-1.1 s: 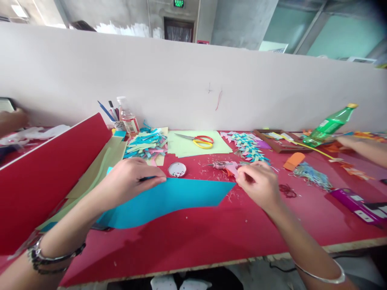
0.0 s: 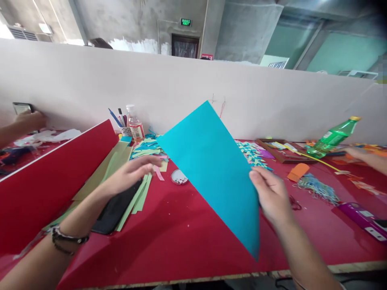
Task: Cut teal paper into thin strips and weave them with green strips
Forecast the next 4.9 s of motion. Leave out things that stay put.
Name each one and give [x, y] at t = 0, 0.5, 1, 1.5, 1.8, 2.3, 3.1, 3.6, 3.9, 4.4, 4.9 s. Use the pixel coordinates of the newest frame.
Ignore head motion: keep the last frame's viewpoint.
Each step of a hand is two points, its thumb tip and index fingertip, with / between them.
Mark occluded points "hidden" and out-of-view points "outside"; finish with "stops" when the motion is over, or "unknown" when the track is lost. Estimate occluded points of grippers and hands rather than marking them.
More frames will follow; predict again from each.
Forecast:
teal paper sheet: [218, 168] [197, 191] [195, 199] [195, 207] [195, 213] [191, 205] [186, 216] [185, 216] [182, 216] [184, 215] [184, 208]
left hand: [152, 166]/[159, 170] [165, 167]/[166, 181] [180, 168]/[174, 179] [197, 168]/[187, 176] [194, 169]/[189, 176] [164, 153]/[165, 155] [182, 143]/[175, 155] [180, 145]/[170, 154] [180, 145]/[170, 154] [176, 144]/[169, 154] [168, 147]/[168, 150]
right hand: [249, 173]/[246, 182] [214, 185]/[214, 195] [201, 184]/[209, 166] [184, 182]/[186, 165] [189, 179]/[186, 169] [217, 151]/[212, 153] [207, 161]/[200, 161] [202, 153]/[199, 159] [201, 158]/[210, 169] [204, 159]/[214, 169] [208, 163]/[210, 170]

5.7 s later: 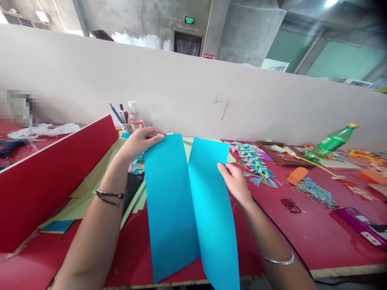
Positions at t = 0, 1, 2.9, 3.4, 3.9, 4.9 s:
teal paper sheet: [191, 203] [186, 212] [177, 212] [178, 215] [178, 215] [126, 199]
left hand: [163, 137]/[166, 135] [156, 162]/[145, 175] [153, 185]/[148, 199] [147, 184]/[139, 199] [146, 185]/[142, 198] [101, 171]/[97, 187]
right hand: [219, 164]/[229, 175] [215, 171]/[218, 181] [205, 190]/[210, 201] [208, 188]/[219, 197] [209, 187]/[218, 197] [219, 185]/[219, 192]

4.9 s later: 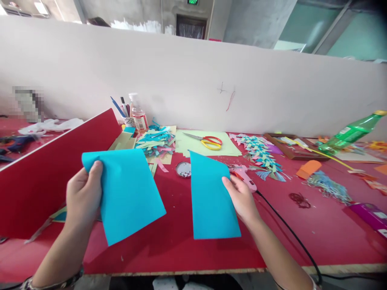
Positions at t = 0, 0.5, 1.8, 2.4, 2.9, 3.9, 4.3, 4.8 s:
teal paper sheet: [128, 192] [106, 153] [197, 164] [208, 109] [203, 140] [190, 191] [167, 200] [165, 201]
teal paper half sheet: [212, 200] [205, 223] [206, 225] [206, 225] [206, 225] [206, 225] [206, 225] [212, 235]
left hand: [101, 165]/[99, 181] [60, 143]/[72, 153] [173, 176]/[177, 180] [168, 174]/[171, 168] [169, 174]/[170, 166] [185, 190]/[188, 182] [162, 183]/[160, 164] [161, 187]/[159, 164]
right hand: [223, 179]/[222, 185] [211, 208]/[218, 211] [212, 153]/[212, 161] [219, 124]/[218, 117] [206, 150]/[205, 140] [219, 203]/[217, 179] [208, 222]/[214, 188] [215, 208]/[213, 205]

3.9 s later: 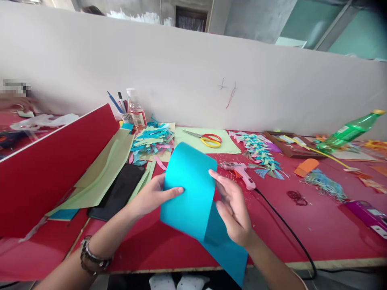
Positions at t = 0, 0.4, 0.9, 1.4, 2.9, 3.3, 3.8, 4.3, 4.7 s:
teal paper sheet: [189, 189] [166, 198] [163, 200] [165, 223] [195, 202] [190, 197] [188, 200] [202, 188] [214, 191]
teal paper half sheet: [223, 244] [223, 244] [213, 233] [267, 139] [213, 141] stops
left hand: [184, 188]/[187, 180] [161, 181]/[158, 162] [159, 185]/[158, 162] [165, 204]/[176, 186] [176, 216]/[182, 214] [176, 198]/[172, 198] [177, 195]/[175, 189] [168, 183]/[160, 190] [174, 186]/[161, 197]
right hand: [219, 201]/[217, 177] [207, 220]/[213, 186] [214, 206]/[211, 203] [279, 117]/[280, 112] [206, 217]/[197, 214] [204, 197]/[206, 201] [194, 197]/[195, 188] [211, 181]/[212, 187] [186, 185]/[188, 187]

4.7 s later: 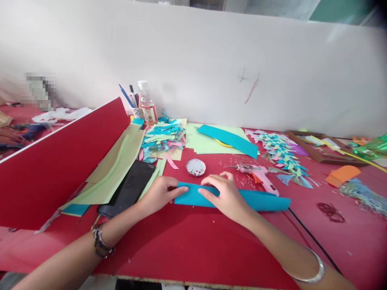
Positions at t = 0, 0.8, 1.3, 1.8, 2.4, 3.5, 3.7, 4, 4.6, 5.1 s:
teal paper sheet: [233, 198] [243, 205] [244, 207] [246, 206] [246, 206] [216, 202] [209, 198] [207, 196] [194, 197] [191, 197]
left hand: [187, 188]/[173, 199] [188, 186]/[178, 200] [190, 188]/[179, 198] [189, 186]/[177, 199] [187, 184]/[174, 196] [200, 190]/[193, 193] [191, 189]/[184, 194] [185, 186]/[176, 192] [191, 188]/[180, 193] [206, 188]/[192, 190]
right hand: [201, 189]/[202, 190] [204, 187]/[204, 193] [203, 190]/[203, 194] [205, 189]/[207, 196] [204, 190]/[207, 197] [207, 191]/[214, 197] [215, 192]/[219, 194] [224, 190]/[228, 196] [232, 191]/[236, 195] [236, 179]/[238, 183]

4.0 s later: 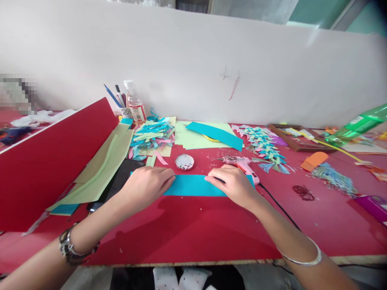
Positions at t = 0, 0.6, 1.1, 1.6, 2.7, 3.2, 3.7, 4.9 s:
teal paper sheet: [192, 185] [180, 187] [176, 186] [175, 183] [178, 184] [195, 190] [196, 192] [192, 192]
left hand: [171, 178]/[164, 185] [177, 179]/[167, 185] [189, 177]/[178, 181] [192, 169]/[183, 170] [180, 176]/[173, 181] [191, 184]/[184, 186] [190, 186]/[186, 188] [178, 184]/[176, 186]
right hand: [207, 179]/[211, 184] [213, 178]/[217, 182] [214, 167]/[217, 171] [215, 165]/[223, 181] [225, 164]/[220, 168] [209, 181]/[208, 187] [196, 185]/[198, 188] [195, 183]/[200, 188]

